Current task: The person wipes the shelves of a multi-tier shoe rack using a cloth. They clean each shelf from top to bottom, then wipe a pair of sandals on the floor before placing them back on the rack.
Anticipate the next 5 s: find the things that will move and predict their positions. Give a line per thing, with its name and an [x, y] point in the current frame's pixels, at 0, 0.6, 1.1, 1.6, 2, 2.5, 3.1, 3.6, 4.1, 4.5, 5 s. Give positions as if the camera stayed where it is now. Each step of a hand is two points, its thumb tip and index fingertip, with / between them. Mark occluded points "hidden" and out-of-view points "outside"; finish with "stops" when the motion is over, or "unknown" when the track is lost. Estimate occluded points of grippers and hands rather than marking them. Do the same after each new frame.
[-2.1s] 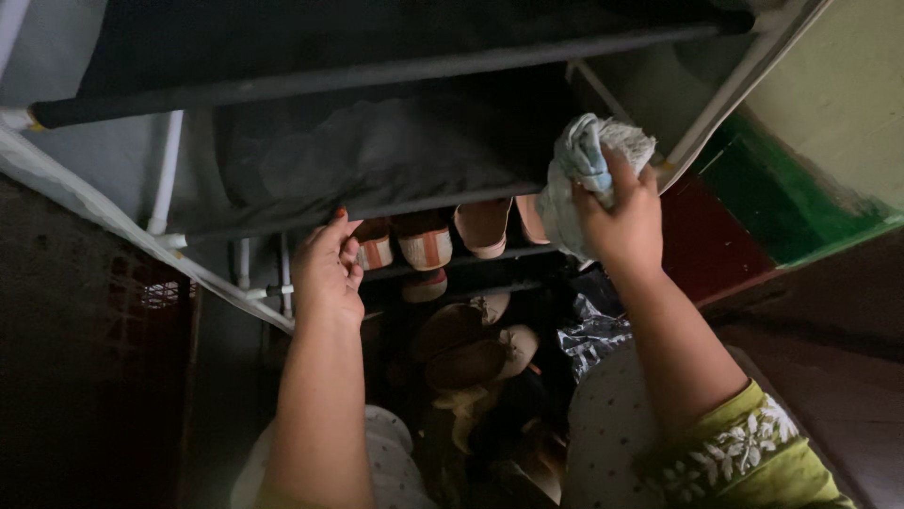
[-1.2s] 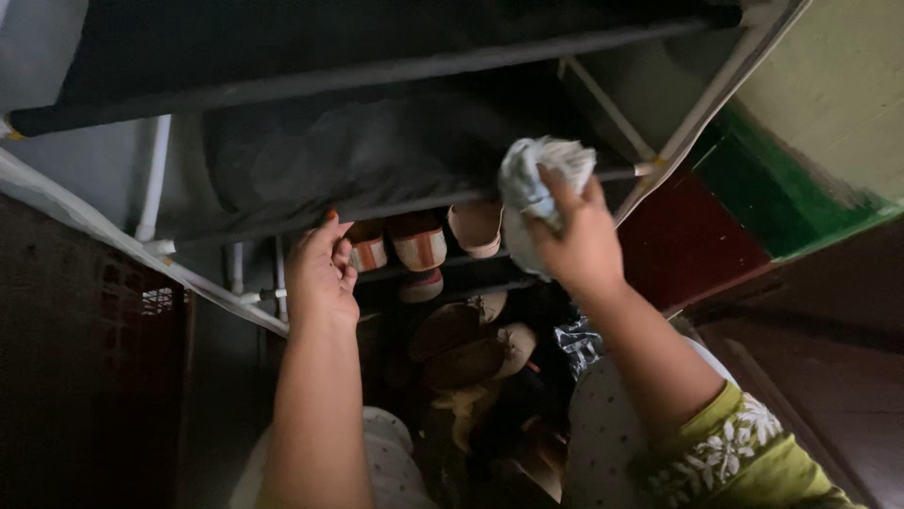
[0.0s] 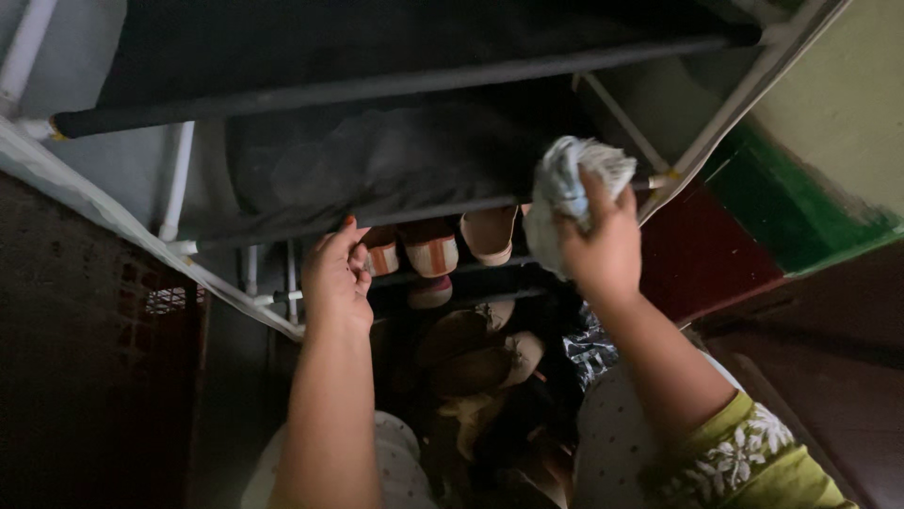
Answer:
crumpled white and pale blue cloth: [576, 191] [606, 182] [589, 185] [542, 198] [554, 202] [579, 188] [589, 184] [546, 194] [507, 220] [559, 194] [575, 184]
right hand: [560, 218]/[584, 167] [593, 204]/[620, 153] [574, 209]/[596, 156] [537, 231]/[548, 172] [540, 225]/[562, 171] [564, 205]/[593, 157] [570, 201]/[601, 154] [537, 229]/[553, 171] [505, 252]/[509, 193] [546, 221]/[568, 164] [562, 208]/[588, 156]

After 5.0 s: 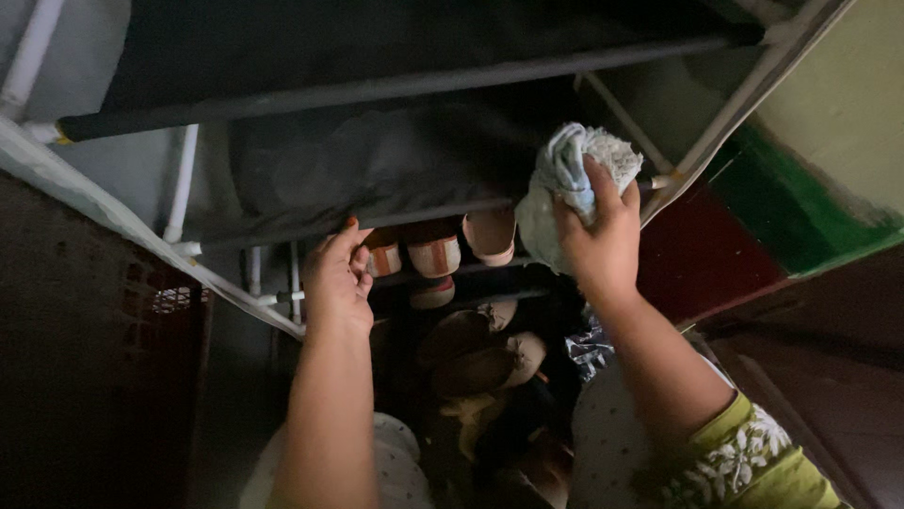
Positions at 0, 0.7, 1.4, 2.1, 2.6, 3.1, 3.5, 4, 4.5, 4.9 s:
crumpled white and pale blue cloth: [571, 184] [575, 182] [571, 187] [574, 189] [566, 185] [520, 213] [578, 187] [519, 216] [520, 220] [574, 197]
right hand: [558, 208]/[583, 156] [561, 205]/[588, 156] [562, 205]/[588, 158] [565, 211]/[593, 162] [553, 211]/[576, 160] [519, 239]/[525, 185] [567, 210]/[591, 157] [519, 244]/[529, 188] [511, 246]/[525, 193] [561, 213]/[591, 171]

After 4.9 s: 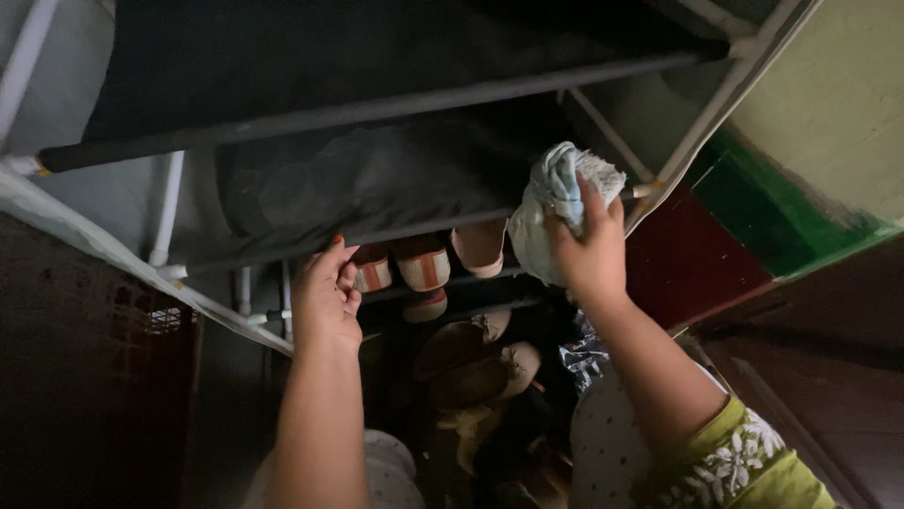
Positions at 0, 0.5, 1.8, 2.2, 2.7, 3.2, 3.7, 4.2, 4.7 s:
crumpled white and pale blue cloth: [561, 202] [541, 201] [533, 206] [491, 234] [515, 224] [525, 217] [526, 211] [480, 240] [475, 246]
right hand: [549, 219]/[577, 176] [530, 228]/[551, 174] [525, 234]/[539, 179] [485, 260]/[492, 210] [505, 246]/[521, 193] [514, 238]/[530, 189] [515, 236]/[528, 184] [483, 269]/[484, 213] [477, 277]/[475, 223]

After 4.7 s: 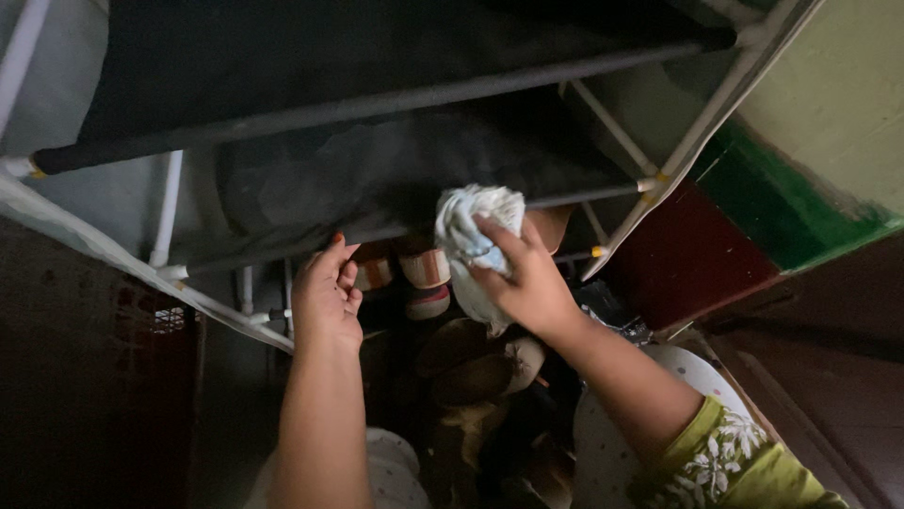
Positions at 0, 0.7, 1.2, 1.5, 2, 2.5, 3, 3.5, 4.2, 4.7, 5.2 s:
crumpled white and pale blue cloth: [477, 242] [469, 248] [489, 235] [514, 215] [475, 242] [484, 239] [520, 215] [527, 209] [529, 211] [492, 227] [484, 239]
right hand: [480, 273]/[477, 218] [473, 276]/[471, 222] [482, 264]/[489, 210] [504, 242]/[520, 186] [481, 271]/[482, 214] [482, 268]/[484, 211] [509, 236]/[529, 187] [514, 227]/[530, 178] [516, 230]/[539, 181] [490, 254]/[497, 198] [482, 267]/[485, 215]

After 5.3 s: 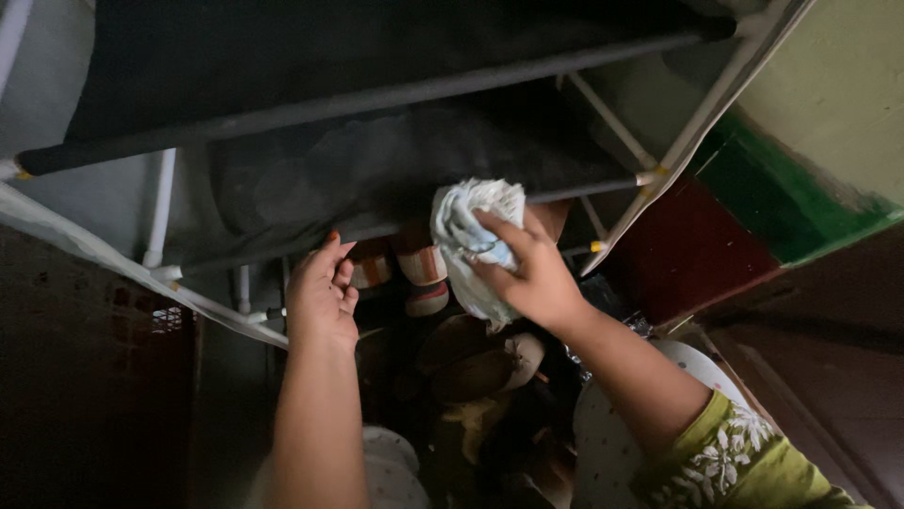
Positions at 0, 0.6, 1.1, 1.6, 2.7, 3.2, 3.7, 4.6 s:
crumpled white and pale blue cloth: [475, 239] [473, 242] [509, 220] [504, 213] [504, 223] [530, 206] [491, 223] [544, 200]
right hand: [487, 266]/[483, 209] [478, 271]/[478, 217] [498, 244]/[512, 190] [502, 241]/[511, 189] [490, 245]/[508, 195] [518, 222]/[536, 181] [488, 251]/[499, 194] [534, 217]/[559, 168]

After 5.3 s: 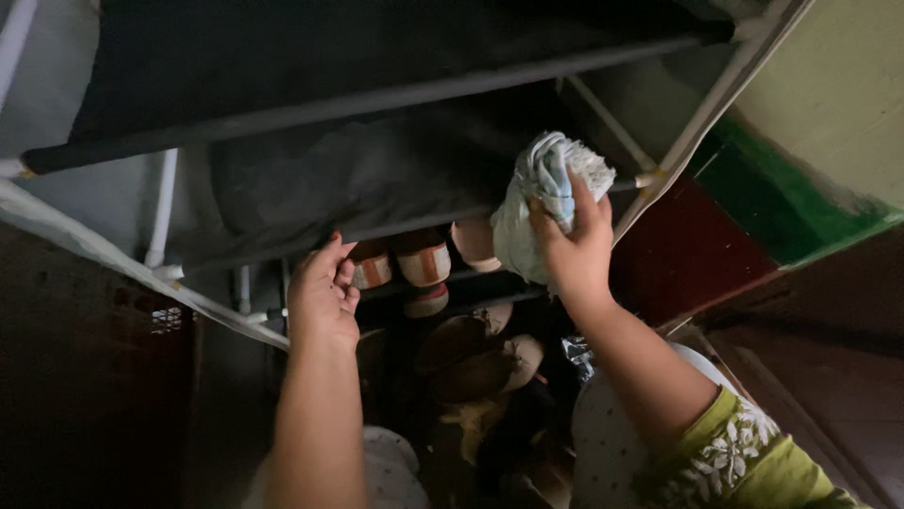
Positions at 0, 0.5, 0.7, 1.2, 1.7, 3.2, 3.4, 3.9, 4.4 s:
crumpled white and pale blue cloth: [547, 195] [487, 223] [548, 192] [472, 237] [494, 235] [480, 236] [552, 199] [404, 238] [421, 142]
left hand: [331, 237]/[333, 242] [335, 236]/[338, 241] [339, 235]/[342, 241] [332, 239]/[336, 237] [336, 243]/[341, 247] [332, 239]/[339, 245] [336, 240]/[342, 250] [299, 228]/[323, 237] [330, 232]/[342, 225]
right hand: [533, 213]/[562, 169] [486, 250]/[498, 199] [538, 210]/[564, 170] [476, 266]/[480, 215] [484, 253]/[500, 202] [484, 259]/[491, 207] [541, 218]/[565, 180] [404, 258]/[404, 198] [433, 151]/[409, 122]

